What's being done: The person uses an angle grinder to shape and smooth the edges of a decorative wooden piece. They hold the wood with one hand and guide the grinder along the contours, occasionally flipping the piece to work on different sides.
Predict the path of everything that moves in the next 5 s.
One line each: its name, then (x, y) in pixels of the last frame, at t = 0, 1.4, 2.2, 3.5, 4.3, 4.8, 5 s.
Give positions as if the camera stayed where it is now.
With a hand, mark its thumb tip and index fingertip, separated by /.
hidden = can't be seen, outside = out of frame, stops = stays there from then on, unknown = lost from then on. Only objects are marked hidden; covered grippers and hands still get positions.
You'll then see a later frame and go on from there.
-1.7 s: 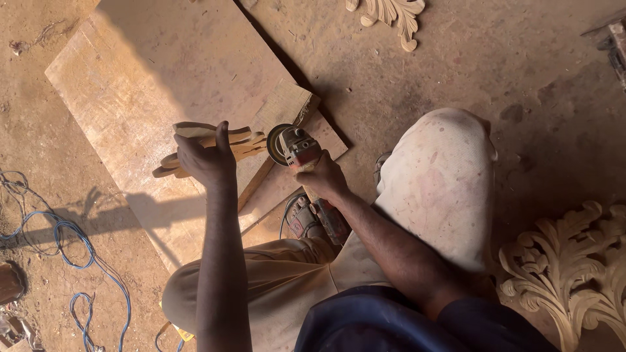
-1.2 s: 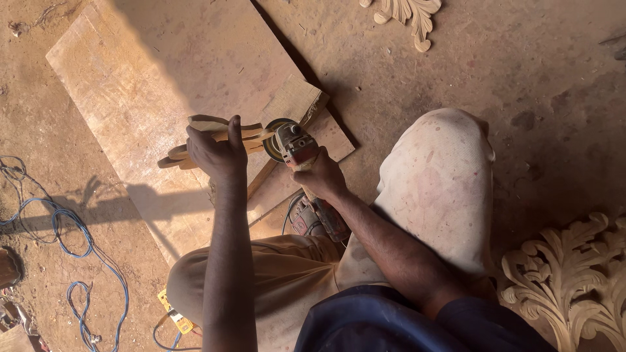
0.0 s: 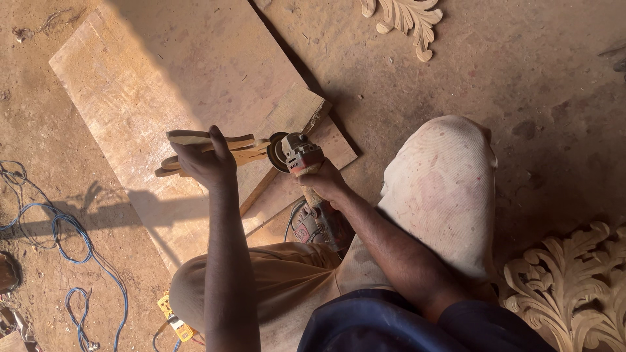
angle grinder: (309, 173) (318, 166) (307, 168) (310, 158) (309, 158) (317, 157) (320, 157)
carved wooden leaf ornament: (212, 154) (195, 156) (212, 153) (213, 159) (227, 156) (221, 154) (213, 154)
left hand: (211, 127)/(181, 129) (223, 124)/(198, 133) (248, 125)/(226, 126) (247, 113)/(238, 109) (265, 123)/(259, 110) (259, 129)/(256, 120) (238, 128)/(237, 124)
right hand: (297, 183)/(298, 171) (305, 175)/(309, 161) (298, 178)/(300, 160) (310, 177)/(324, 147) (311, 177)/(320, 149) (307, 171)/(316, 150) (309, 168)/(308, 156)

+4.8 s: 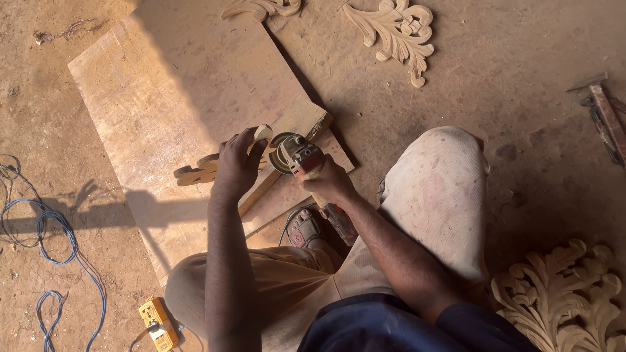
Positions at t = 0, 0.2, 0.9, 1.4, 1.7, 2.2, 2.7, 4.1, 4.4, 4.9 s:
angle grinder: (313, 173) (315, 174) (324, 172) (313, 180) (310, 183) (304, 180) (307, 180) (338, 180) (342, 177) (331, 185)
carved wooden leaf ornament: (223, 161) (215, 161) (201, 176) (196, 174) (198, 173) (196, 175) (192, 177) (200, 191) (191, 185) (204, 212)
left hand: (263, 140)/(260, 132) (242, 138)/(241, 134) (134, 184)/(150, 178) (149, 162)/(155, 169) (156, 159)/(159, 166) (157, 160)/(162, 167) (150, 162)/(156, 168) (230, 192)/(219, 174) (239, 184)/(238, 187) (241, 186)/(240, 188)
right hand: (302, 186)/(312, 167) (304, 184)/(304, 172) (310, 174)/(312, 162) (302, 185)/(319, 167) (299, 188)/(315, 171) (294, 189)/(311, 171) (295, 189)/(312, 171) (323, 181)/(327, 164) (328, 182)/(331, 166) (320, 199)/(337, 170)

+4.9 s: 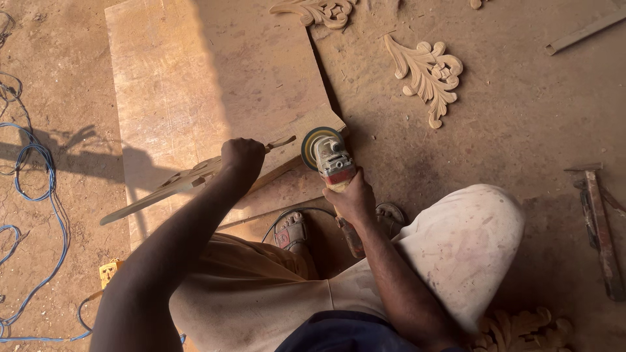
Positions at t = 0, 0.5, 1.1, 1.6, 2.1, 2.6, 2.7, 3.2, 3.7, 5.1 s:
angle grinder: (338, 181) (331, 180) (340, 181) (340, 182) (350, 186) (352, 184) (347, 184) (359, 189) (352, 193) (362, 171)
carved wooden leaf ornament: (207, 173) (213, 183) (212, 185) (218, 182) (216, 171) (222, 163) (222, 162) (242, 148) (243, 144) (232, 160)
left hand: (251, 160)/(249, 162) (264, 167)/(265, 165) (264, 165)/(260, 165) (265, 161)/(264, 160) (268, 156)/(261, 156) (263, 152)/(260, 150) (266, 154)/(260, 151) (271, 151)/(269, 144) (267, 148)/(266, 141) (260, 157)/(238, 122)
right hand: (325, 190)/(348, 169) (319, 196)/(343, 171) (326, 193)/(348, 173) (326, 195)/(349, 172) (335, 191)/(350, 167) (336, 194)/(348, 170) (333, 196)/(352, 171) (349, 188)/(352, 171) (342, 201)/(341, 176) (360, 164)/(359, 157)

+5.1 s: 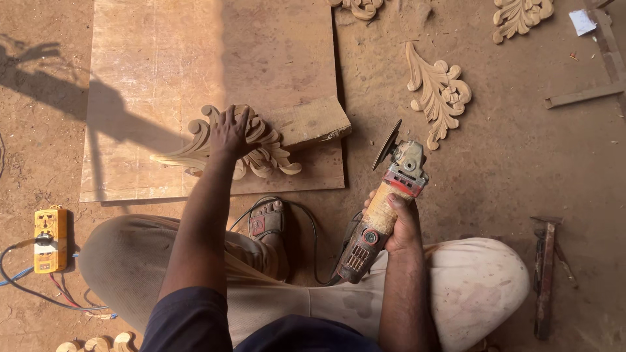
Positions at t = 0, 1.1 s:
angle grinder: (387, 202) (368, 208)
left hand: (264, 149)/(249, 104) (273, 143)/(277, 140)
right hand: (390, 197)/(385, 185) (354, 205)/(370, 193)

